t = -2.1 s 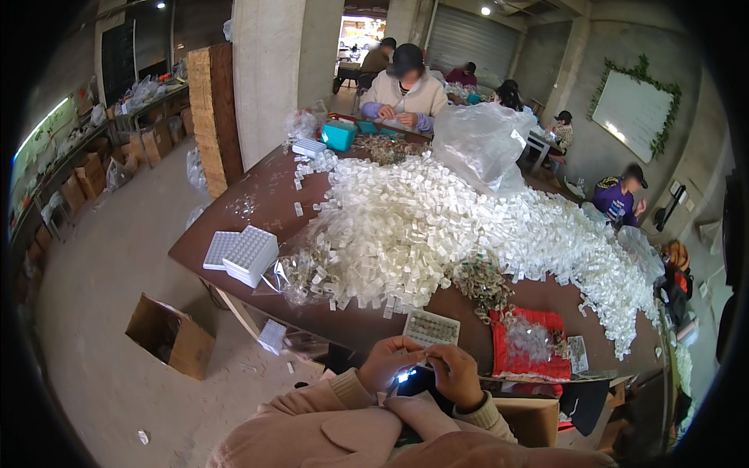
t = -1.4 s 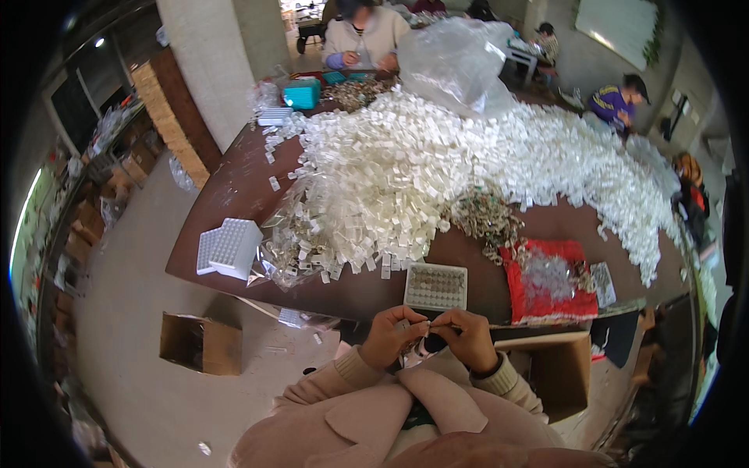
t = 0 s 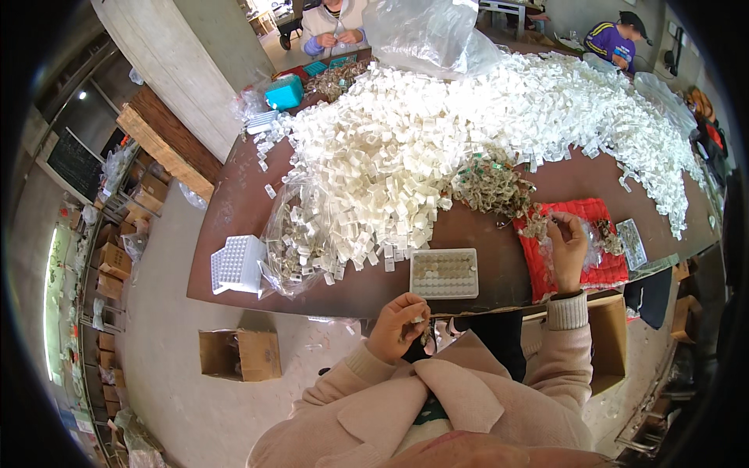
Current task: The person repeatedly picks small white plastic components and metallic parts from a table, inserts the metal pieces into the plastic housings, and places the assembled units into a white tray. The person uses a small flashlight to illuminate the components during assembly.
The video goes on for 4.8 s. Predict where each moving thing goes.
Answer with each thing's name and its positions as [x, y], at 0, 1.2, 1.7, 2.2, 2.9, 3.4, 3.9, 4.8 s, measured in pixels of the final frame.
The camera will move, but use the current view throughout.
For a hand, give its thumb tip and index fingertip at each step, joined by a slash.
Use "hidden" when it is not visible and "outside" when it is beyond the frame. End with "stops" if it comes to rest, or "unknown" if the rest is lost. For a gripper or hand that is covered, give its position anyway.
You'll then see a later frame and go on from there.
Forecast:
white plastic housing: [418, 319] [421, 300] [376, 282] hidden hidden hidden hidden hidden
white plastic housing: hidden hidden hidden hidden [356, 245] [396, 287] [419, 290] [399, 296]
coiled LED wire with green circuit board: hidden hidden hidden [506, 234] [530, 222] [419, 320] [433, 300] [411, 319]
left hand: [422, 307]/[421, 306] [434, 295]/[435, 290] [393, 277]/[384, 272] [369, 239]/[362, 233] [355, 238]/[348, 235] [382, 275]/[389, 271] [413, 297]/[423, 285] [407, 314]/[394, 299]
right hand: [547, 225]/[550, 219] [446, 297]/[437, 286] [452, 295]/[450, 285] [506, 241]/[509, 234] [533, 223]/[535, 217] [430, 318]/[425, 308] [439, 295]/[440, 282] [418, 312]/[412, 300]

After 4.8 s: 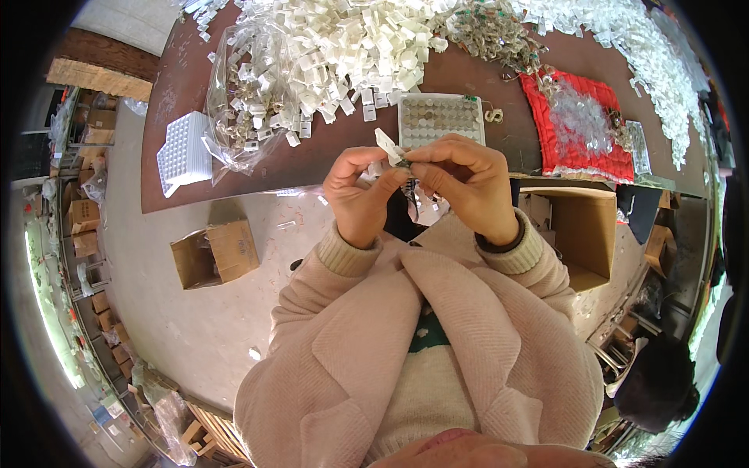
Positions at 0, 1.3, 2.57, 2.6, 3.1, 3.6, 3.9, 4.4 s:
white plastic housing: [390, 151] [381, 141] [373, 141] [374, 141] [383, 142] stops
left hand: [401, 175]/[382, 155] [377, 159]/[371, 154] [367, 156]/[363, 150] [368, 156]/[363, 150] [378, 161]/[374, 151] [380, 159]/[379, 151] [373, 155]/[371, 147] [374, 155]/[372, 148]
right hand: [418, 171]/[410, 156] [401, 171]/[405, 151] [410, 134]/[403, 122] [408, 140]/[401, 127] [400, 157]/[393, 146] [404, 154]/[392, 140] [413, 132]/[403, 113] [402, 146]/[398, 137]

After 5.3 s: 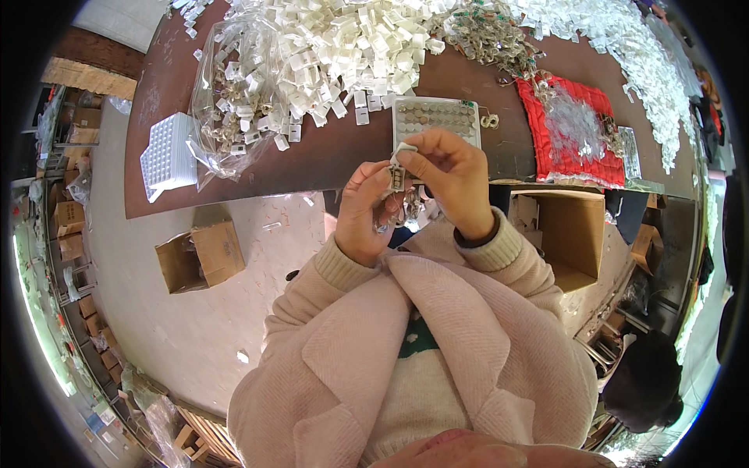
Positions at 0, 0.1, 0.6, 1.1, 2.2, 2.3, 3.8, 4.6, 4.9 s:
white plastic housing: [399, 167] [393, 169] [387, 173] [391, 178] [421, 186] [420, 186] [256, 94] hidden hidden
coiled LED wire with green circuit board: [411, 204] [407, 207] [399, 216] [407, 210] [427, 218] [425, 219] hidden hidden hidden
coiled LED wire with green circuit board: [488, 121] [488, 121] [488, 121] [488, 121] [488, 121] [488, 121] [490, 120] [434, 184] [426, 192]
left hand: [381, 173]/[387, 167] [373, 168]/[383, 159] [371, 168]/[382, 159] [378, 171]/[387, 168] [403, 180]/[407, 173] [403, 181]/[406, 173] [269, 92]/[263, 74] [415, 172]/[418, 142] [412, 190]/[412, 160]
right hand: [404, 158]/[402, 142] [405, 175]/[400, 154] [402, 182]/[395, 167] [508, 164]/[511, 152] [451, 184]/[442, 172] [444, 187]/[434, 171] [499, 129]/[503, 116] [453, 180]/[452, 166] [432, 187]/[430, 172]

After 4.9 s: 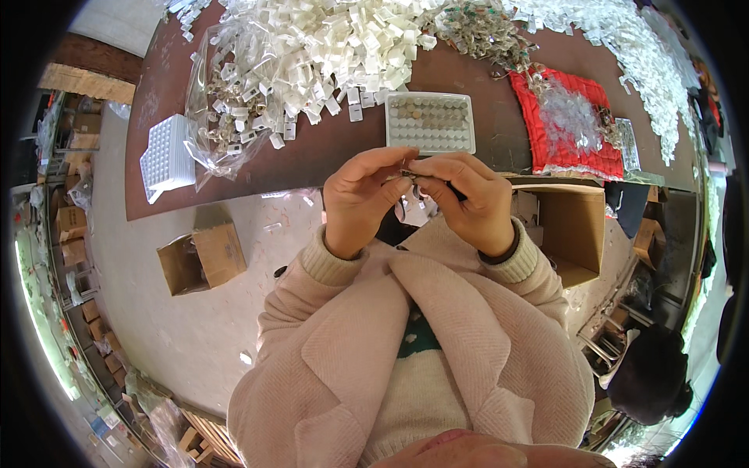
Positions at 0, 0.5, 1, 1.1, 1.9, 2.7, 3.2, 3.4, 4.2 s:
coiled LED wire with green circuit board: [418, 185] [418, 175] [439, 161] [439, 161] [430, 175] [399, 191] [398, 198] [396, 195] [399, 190]
white plastic housing: hidden hidden hidden [353, 80] [391, 164] [376, 155] [379, 153] [377, 148] [381, 141]
left hand: [405, 184]/[403, 154] [378, 157]/[377, 134] [354, 85]/[355, 78] [349, 86]/[349, 80] [405, 184]/[403, 160] [389, 182]/[368, 167] [380, 179]/[364, 166] [375, 170]/[364, 159] [370, 160]/[370, 148]
right hand: [424, 180]/[421, 164] [429, 172]/[424, 161] [447, 164]/[445, 154] [448, 162]/[446, 152] [436, 167]/[433, 151] [408, 188]/[401, 166] [403, 184]/[406, 162] [402, 182]/[396, 164] [426, 137]/[422, 126]

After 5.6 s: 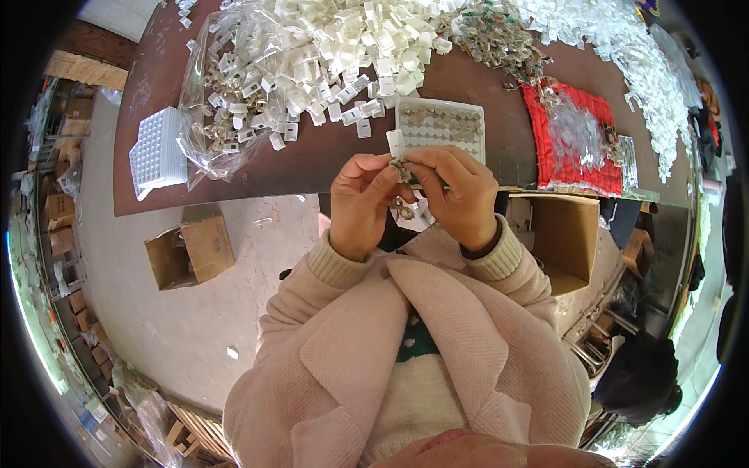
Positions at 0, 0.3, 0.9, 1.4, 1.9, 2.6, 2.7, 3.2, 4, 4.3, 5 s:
coiled LED wire with green circuit board: [405, 207] [402, 218] [404, 226] [405, 227] [418, 224] [415, 224] [412, 226] [419, 228] [405, 229] [384, 223] hidden
white plastic housing: [398, 153] [398, 161] [408, 180] [399, 182] [413, 184] [417, 186] [416, 186] [434, 193] [422, 196] [394, 190] hidden
left hand: [383, 170]/[386, 158] [383, 178]/[388, 169] [389, 180]/[400, 174] [376, 174]/[402, 163] [399, 178]/[414, 184] [402, 177]/[414, 181] [402, 179]/[413, 181] [418, 189]/[425, 179] [412, 195]/[411, 183] [381, 184]/[384, 171] [359, 165]/[354, 147]
right hand: [419, 165]/[415, 157] [417, 185]/[411, 171] [418, 176]/[417, 161] [411, 195]/[410, 185] [517, 174]/[520, 161] [560, 152]/[562, 149] [564, 152]/[566, 148] [485, 181]/[480, 169] [444, 195]/[443, 189] [416, 180]/[415, 174] [386, 161]/[382, 158]

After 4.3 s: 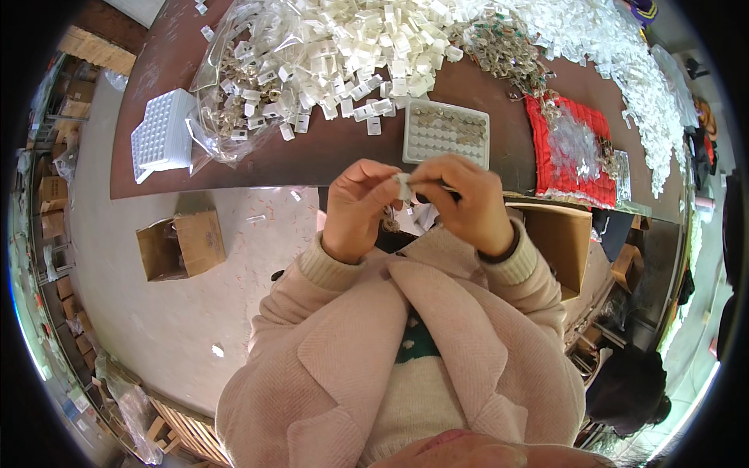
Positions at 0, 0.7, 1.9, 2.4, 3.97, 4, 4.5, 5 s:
white plastic housing: hidden [371, 144] [392, 154] [389, 156] [404, 169] [404, 170] [399, 167] [399, 153]
coiled LED wire with green circuit board: hidden hidden [531, 119] [540, 108] [424, 198] [423, 198] [418, 202] [418, 203]
left hand: [390, 180]/[394, 167] [369, 160]/[364, 143] [381, 164]/[385, 154] [381, 166]/[384, 157] [407, 185]/[400, 167] [407, 186]/[400, 169] [398, 189]/[385, 174] [394, 180]/[391, 163]
right hand: [425, 177]/[425, 171] [396, 158]/[393, 154] [537, 105]/[536, 98] [552, 106]/[553, 97] [439, 184]/[441, 174] [438, 183]/[440, 174] [427, 201]/[424, 181] [423, 192]/[424, 174]

